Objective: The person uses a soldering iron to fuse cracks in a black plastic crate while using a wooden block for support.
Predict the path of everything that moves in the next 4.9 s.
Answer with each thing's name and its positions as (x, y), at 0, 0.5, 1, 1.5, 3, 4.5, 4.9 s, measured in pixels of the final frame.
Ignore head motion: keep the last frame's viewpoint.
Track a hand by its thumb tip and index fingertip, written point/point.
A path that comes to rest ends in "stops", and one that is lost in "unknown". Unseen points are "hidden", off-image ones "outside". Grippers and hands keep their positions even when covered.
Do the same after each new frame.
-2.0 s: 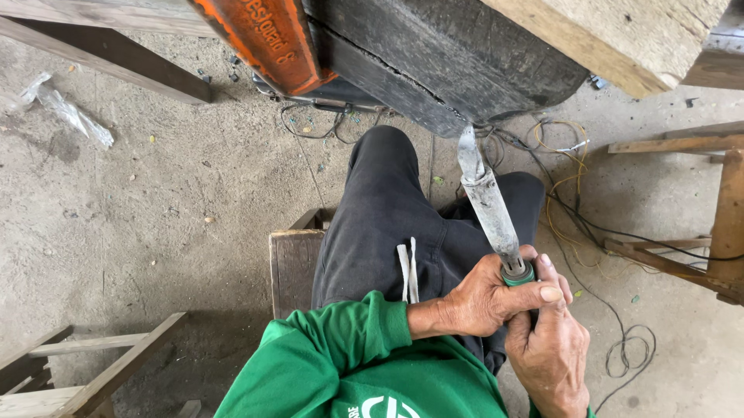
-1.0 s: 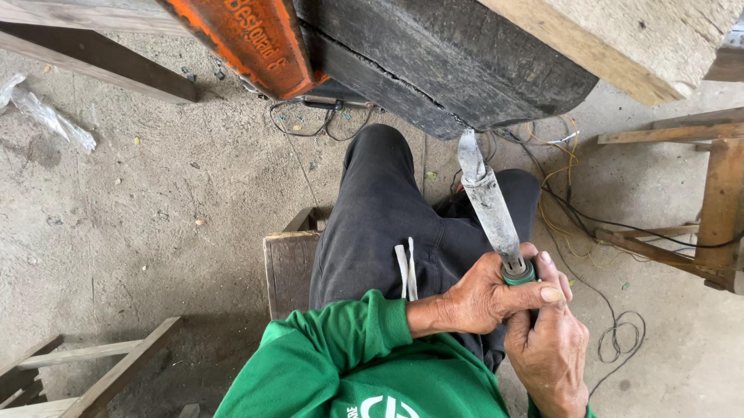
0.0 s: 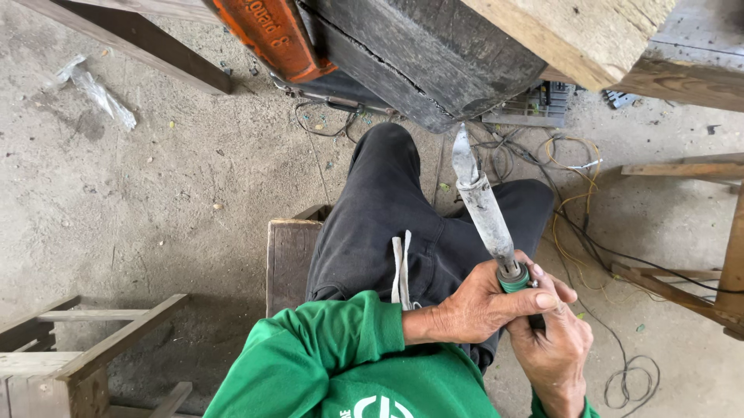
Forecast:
soldering iron with green handle: (493, 230) (491, 227) (490, 232) (495, 235) (495, 235) (439, 229) (440, 229)
left hand: (546, 295)/(538, 294) (551, 291)/(545, 298) (555, 303)/(547, 313) (554, 308)/(552, 317) (563, 301)/(566, 307) (457, 308)/(473, 295) (440, 306)/(458, 271)
right hand: (511, 299)/(537, 271) (515, 297)/(542, 267) (514, 306)/(544, 277) (516, 307)/(550, 273) (521, 297)/(554, 265) (453, 315)/(416, 295) (456, 312)/(414, 295)

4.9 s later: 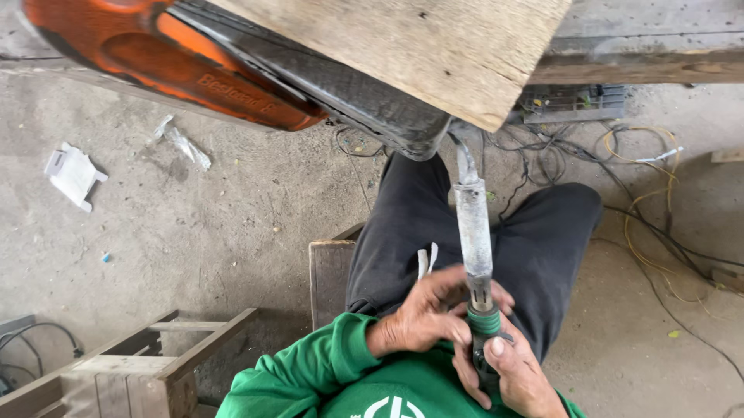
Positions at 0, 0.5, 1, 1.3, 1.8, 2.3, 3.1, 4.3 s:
soldering iron with green handle: (475, 253) (458, 255) (454, 255) (450, 255) (451, 256) (458, 253) (461, 261) (462, 266)
left hand: (470, 337)/(494, 298) (269, 128)/(198, 126) (270, 93)/(209, 87) (377, 145)/(351, 86) (409, 63)/(406, 20) (451, 27)/outside (475, 41)/outside (514, 43)/outside
right hand: (498, 339)/(459, 319) (486, 328)/(442, 313) (477, 327)/(427, 317) (471, 324)/(424, 313) (466, 328)/(422, 312) (466, 329)/(433, 311) (467, 339)/(430, 321) (469, 335)/(435, 327)

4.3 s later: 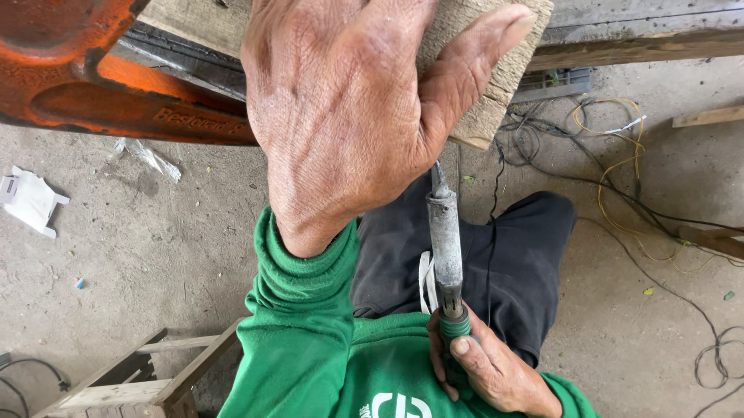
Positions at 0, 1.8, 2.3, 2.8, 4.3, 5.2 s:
soldering iron with green handle: (448, 265) (454, 266) (457, 267) (455, 267) (463, 267) (436, 272)
left hand: (485, 51)/outside (474, 46)/outside (518, 25)/outside unknown
right hand: (461, 336)/(426, 328) (460, 344)/(435, 327) (455, 348)/(429, 337) (452, 344)/(426, 340) (459, 353)/(437, 334) (422, 347)/(404, 337)

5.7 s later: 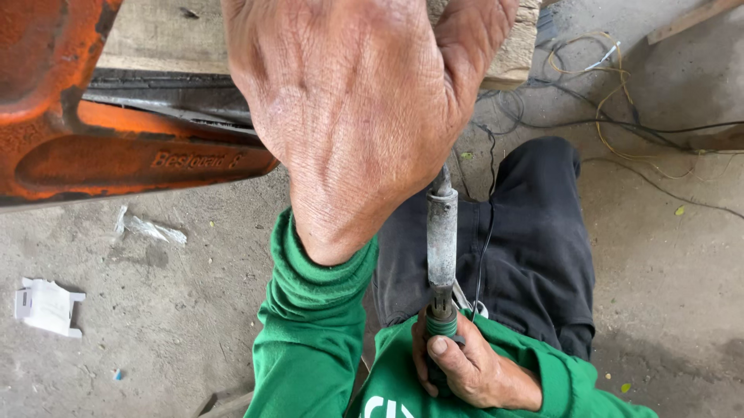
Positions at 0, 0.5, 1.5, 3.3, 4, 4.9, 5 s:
soldering iron with green handle: (442, 267) (433, 266) (429, 265) (507, 204) (467, 201) (440, 209) (435, 212)
left hand: (465, 2)/outside (474, 6)/outside outside outside outside outside outside
right hand: (439, 339)/(421, 343) (426, 338)/(413, 344) (415, 334)/(404, 339) (524, 287)/(486, 261) (527, 240)/(478, 265) (486, 250)/(449, 273) (477, 252)/(442, 276)

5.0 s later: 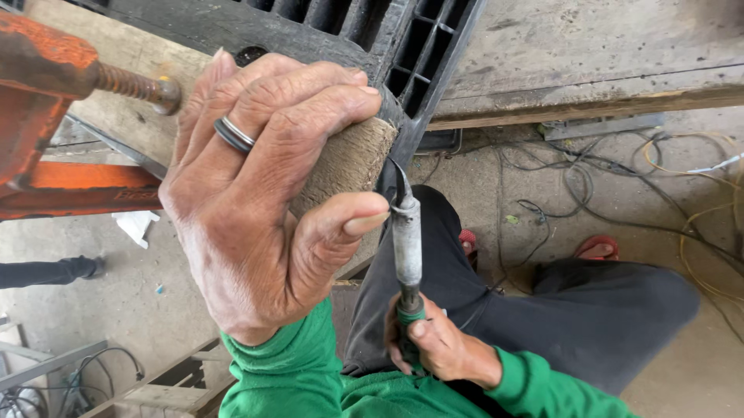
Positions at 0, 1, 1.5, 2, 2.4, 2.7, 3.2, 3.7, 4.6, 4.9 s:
soldering iron with green handle: (408, 267) (409, 280) (422, 265) (423, 270) (418, 270) (415, 274) (416, 280) (415, 292) (428, 267) (427, 275)
left hand: (393, 215)/(361, 108) (412, 248)/(362, 117) (400, 217)/(356, 99) (382, 205)/(348, 93) (388, 210)/(351, 102) (397, 233)/(362, 115) (403, 244)/(368, 115) (418, 242)/(369, 119) (406, 225)/(367, 100) (391, 197)/(356, 86)
right hand: (420, 326)/(392, 327) (413, 328)/(389, 329) (429, 327)/(406, 321) (429, 329)/(409, 327) (420, 332)/(404, 330) (412, 336)/(402, 333) (410, 337)/(398, 333) (408, 335)/(397, 339) (431, 330)/(413, 321) (437, 341)/(416, 332)

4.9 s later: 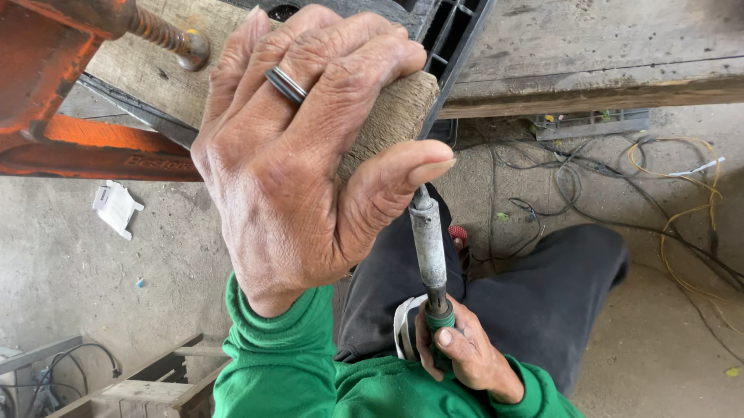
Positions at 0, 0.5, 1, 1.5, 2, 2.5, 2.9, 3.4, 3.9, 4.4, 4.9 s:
soldering iron with green handle: (432, 267) (435, 268) (433, 286) (438, 286) (435, 293) (439, 301) (456, 301) (462, 298) (463, 294) (467, 299) (462, 301)
left hand: (433, 169)/(397, 59) (428, 182)/(398, 69) (452, 210)/(406, 88) (407, 343)/(417, 293) (434, 395)/(483, 346) (433, 398)/(477, 351) (441, 396)/(480, 352) (453, 397)/(484, 346) (455, 389)/(490, 342) (461, 398)/(492, 350) (459, 398)/(490, 351)
right hand: (444, 331)/(420, 325) (445, 332)/(425, 334) (439, 354)/(420, 345) (464, 350)/(422, 330) (468, 363)/(422, 355) (463, 361)/(423, 359) (479, 365)/(430, 365) (485, 363)/(439, 367) (491, 359)/(446, 357) (498, 368)/(452, 362) (495, 366)/(451, 362)

